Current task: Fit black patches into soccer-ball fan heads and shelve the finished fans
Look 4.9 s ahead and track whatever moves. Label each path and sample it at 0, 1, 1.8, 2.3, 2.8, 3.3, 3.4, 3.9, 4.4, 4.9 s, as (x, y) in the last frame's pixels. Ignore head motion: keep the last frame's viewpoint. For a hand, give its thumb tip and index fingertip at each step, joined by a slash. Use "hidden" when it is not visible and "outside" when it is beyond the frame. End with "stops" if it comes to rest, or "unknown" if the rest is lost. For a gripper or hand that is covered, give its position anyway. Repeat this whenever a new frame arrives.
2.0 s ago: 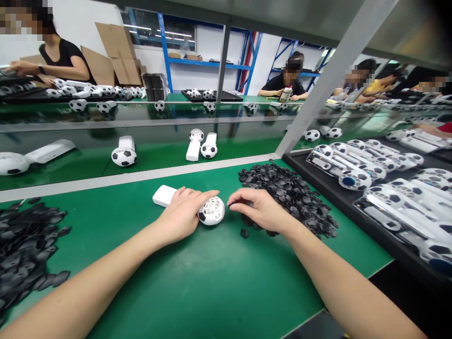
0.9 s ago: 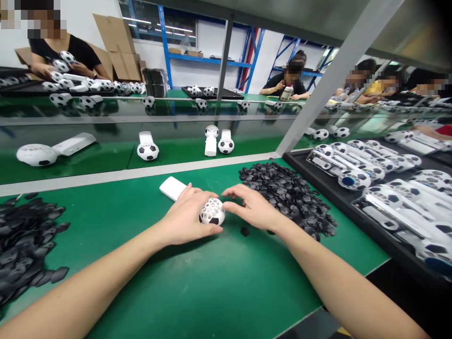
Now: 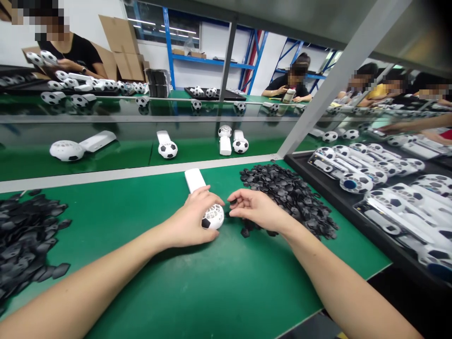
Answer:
white soccer-ball handheld fan: (206, 204) (206, 202) (208, 202) (210, 205) (213, 207) (214, 205) (215, 205) (202, 137) (209, 140) (209, 140)
white soccer-ball handheld fan: (79, 147) (79, 147) (79, 147) (79, 147) (79, 147) (79, 147) (79, 147) (79, 147) (169, 144) (212, 202)
black pentagon patch: (227, 206) (219, 216) (215, 220) (195, 216) (198, 218) hidden hidden hidden hidden hidden
left hand: (215, 233)/(225, 209) (222, 223)/(223, 205) (223, 231)/(214, 203) (193, 222)/(216, 203) (212, 230)/(220, 205) (214, 219)/(218, 206) (213, 219)/(218, 206) (198, 137)/(190, 125) (175, 162)/(170, 153) (220, 219)/(214, 197)
right hand: (230, 210)/(229, 204) (219, 216)/(224, 215) (232, 214)/(232, 214) (223, 216)/(219, 215) (219, 216)/(214, 218) (214, 216)/(218, 217) (214, 216)/(218, 216) (236, 192)/(236, 188) (254, 195)/(252, 195) (252, 195)/(250, 193)

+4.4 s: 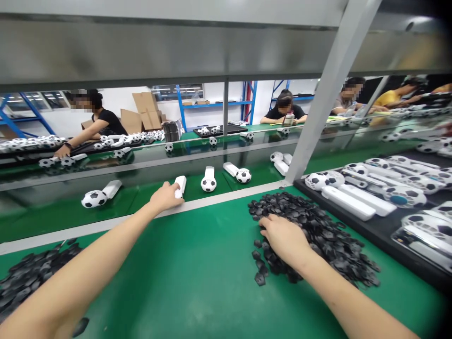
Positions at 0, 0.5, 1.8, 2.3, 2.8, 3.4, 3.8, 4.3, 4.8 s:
white soccer-ball handheld fan: (178, 188) (211, 245) (209, 250) (207, 251) (208, 250) (210, 253) (210, 259) (209, 256) (209, 253)
black pentagon patch: hidden hidden (238, 232) (228, 246) (223, 256) (224, 256) (225, 264) (219, 261) (218, 258)
left hand: (185, 201)/(181, 192) (228, 263)/(222, 235) (228, 261)/(219, 232) (223, 263)/(221, 221) (227, 260)/(222, 225) (227, 260)/(224, 227) (213, 263)/(228, 232) (205, 259)/(230, 233) (206, 256)/(227, 231)
right hand: (266, 230)/(263, 229) (263, 230)/(261, 228) (242, 233)/(237, 232) (235, 247)/(229, 246) (228, 256)/(228, 245) (239, 230)/(239, 222) (251, 229)/(250, 225) (253, 235)/(254, 231) (241, 237)/(238, 235)

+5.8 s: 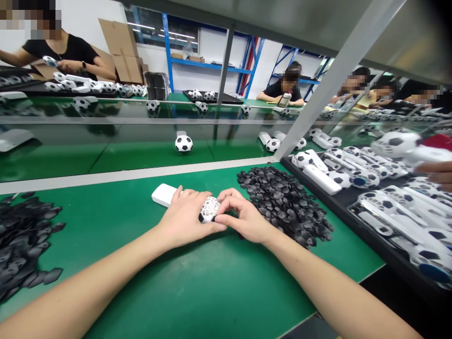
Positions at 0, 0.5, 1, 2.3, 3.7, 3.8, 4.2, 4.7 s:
white soccer-ball handheld fan: (199, 206) (201, 207) (201, 205) (203, 202) (212, 202) stops
black pentagon patch: (215, 218) (214, 220) (205, 223) hidden hidden hidden hidden hidden
black pentagon patch: hidden hidden hidden (215, 218) (203, 220) (204, 220) (205, 220) (200, 218)
left hand: (225, 227)/(215, 199) (221, 226)/(215, 204) (216, 233)/(219, 207) (219, 222)/(218, 203) (213, 228)/(215, 200) (213, 228)/(216, 200) (215, 228)/(217, 201) (210, 227)/(219, 202)
right hand: (217, 218)/(220, 216) (219, 210)/(217, 193) (235, 204)/(235, 202) (216, 218)/(217, 206) (245, 219)/(244, 218) (244, 214)/(242, 212) (241, 207)/(238, 206) (228, 208)/(223, 205)

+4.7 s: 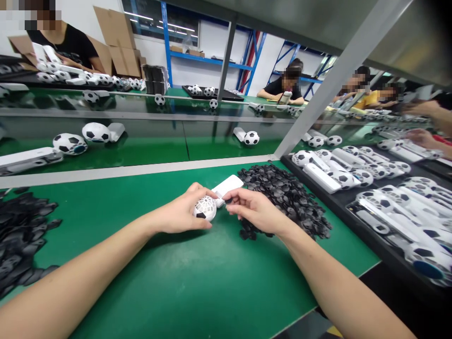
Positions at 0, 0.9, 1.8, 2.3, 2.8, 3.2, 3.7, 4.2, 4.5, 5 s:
white soccer-ball handheld fan: (213, 202) (214, 205) (208, 203) (175, 130) (216, 144) stops
white soccer-ball handheld fan: (102, 133) (102, 133) (102, 133) (102, 133) (159, 130) (197, 191) (205, 203) (205, 208) (204, 208) (214, 205)
black pentagon patch: hidden hidden hidden hidden hidden hidden (233, 196) (215, 217) (209, 219) hidden
left hand: (211, 225)/(219, 199) (212, 223)/(218, 201) (211, 219)/(218, 202) (192, 151)/(186, 141) (169, 143)/(168, 133) (200, 220)/(206, 192) (220, 208)/(202, 193) (214, 223)/(208, 188) (218, 225)/(212, 195) (216, 220)/(214, 194)
right hand: (229, 206)/(224, 203) (219, 216)/(217, 218) (214, 209)/(219, 211) (253, 232)/(238, 229) unknown

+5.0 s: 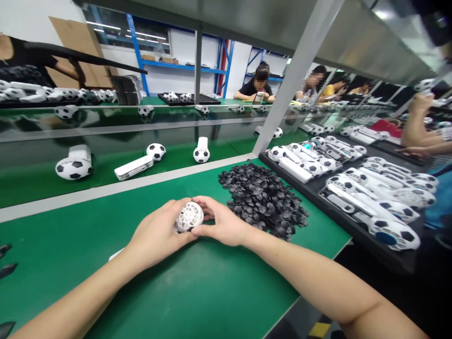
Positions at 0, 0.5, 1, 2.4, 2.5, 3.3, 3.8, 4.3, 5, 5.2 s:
white soccer-ball handheld fan: (186, 218) (178, 221) (180, 224) (153, 223) (154, 222) (160, 220) (159, 220) (158, 220) (161, 214) (163, 212)
black pentagon patch: hidden hidden hidden (187, 226) (188, 223) (190, 229) (189, 230) (177, 233) hidden hidden
black pentagon patch: hidden hidden hidden hidden hidden hidden hidden (199, 208) (189, 223) (189, 223)
left hand: (197, 230)/(194, 203) (196, 233)/(194, 202) (197, 229)/(193, 204) (199, 228)/(190, 209) (198, 227)/(190, 209) (196, 231)/(192, 210) (195, 235)/(192, 207) (173, 240)/(195, 211) (194, 230)/(195, 215) (193, 229)/(195, 213)
right hand: (192, 235)/(191, 202) (194, 232)/(189, 204) (193, 228)/(191, 204) (191, 224)/(187, 222) (191, 223)/(188, 210) (197, 197)/(196, 193) (216, 193)/(214, 194) (201, 209)/(192, 209) (189, 223)/(196, 220) (186, 222)/(196, 216)

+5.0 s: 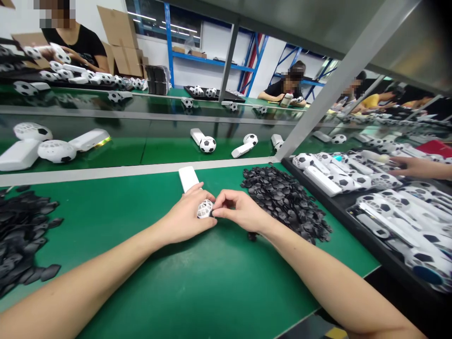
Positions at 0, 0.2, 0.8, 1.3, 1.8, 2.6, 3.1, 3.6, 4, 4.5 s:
white soccer-ball handheld fan: (198, 198) (200, 196) (192, 201) (199, 204) (209, 204) (209, 202) (198, 142) (183, 130) stops
white soccer-ball handheld fan: (69, 148) (69, 148) (69, 148) (69, 148) (69, 148) (69, 148) (69, 148) (157, 143) (208, 217) (218, 210)
black pentagon patch: (212, 213) (211, 212) (212, 219) (196, 219) (192, 216) (195, 215) hidden hidden hidden hidden
black pentagon patch: hidden hidden hidden hidden (219, 210) (209, 216) hidden hidden hidden hidden
left hand: (215, 220)/(216, 206) (213, 220)/(216, 205) (222, 231)/(212, 204) (201, 230)/(209, 201) (195, 223)/(213, 202) (210, 219)/(212, 203) (197, 155)/(192, 142) (160, 167)/(158, 156) (206, 249)/(207, 215) (224, 225)/(207, 197)
right hand: (212, 213)/(218, 211) (210, 212)/(218, 207) (227, 195)/(221, 195) (233, 190)/(228, 191) (223, 213)/(215, 212) (211, 214)/(213, 217) (241, 185)/(243, 180) (250, 187)/(248, 189) (241, 194)/(240, 197) (232, 194)/(230, 191)

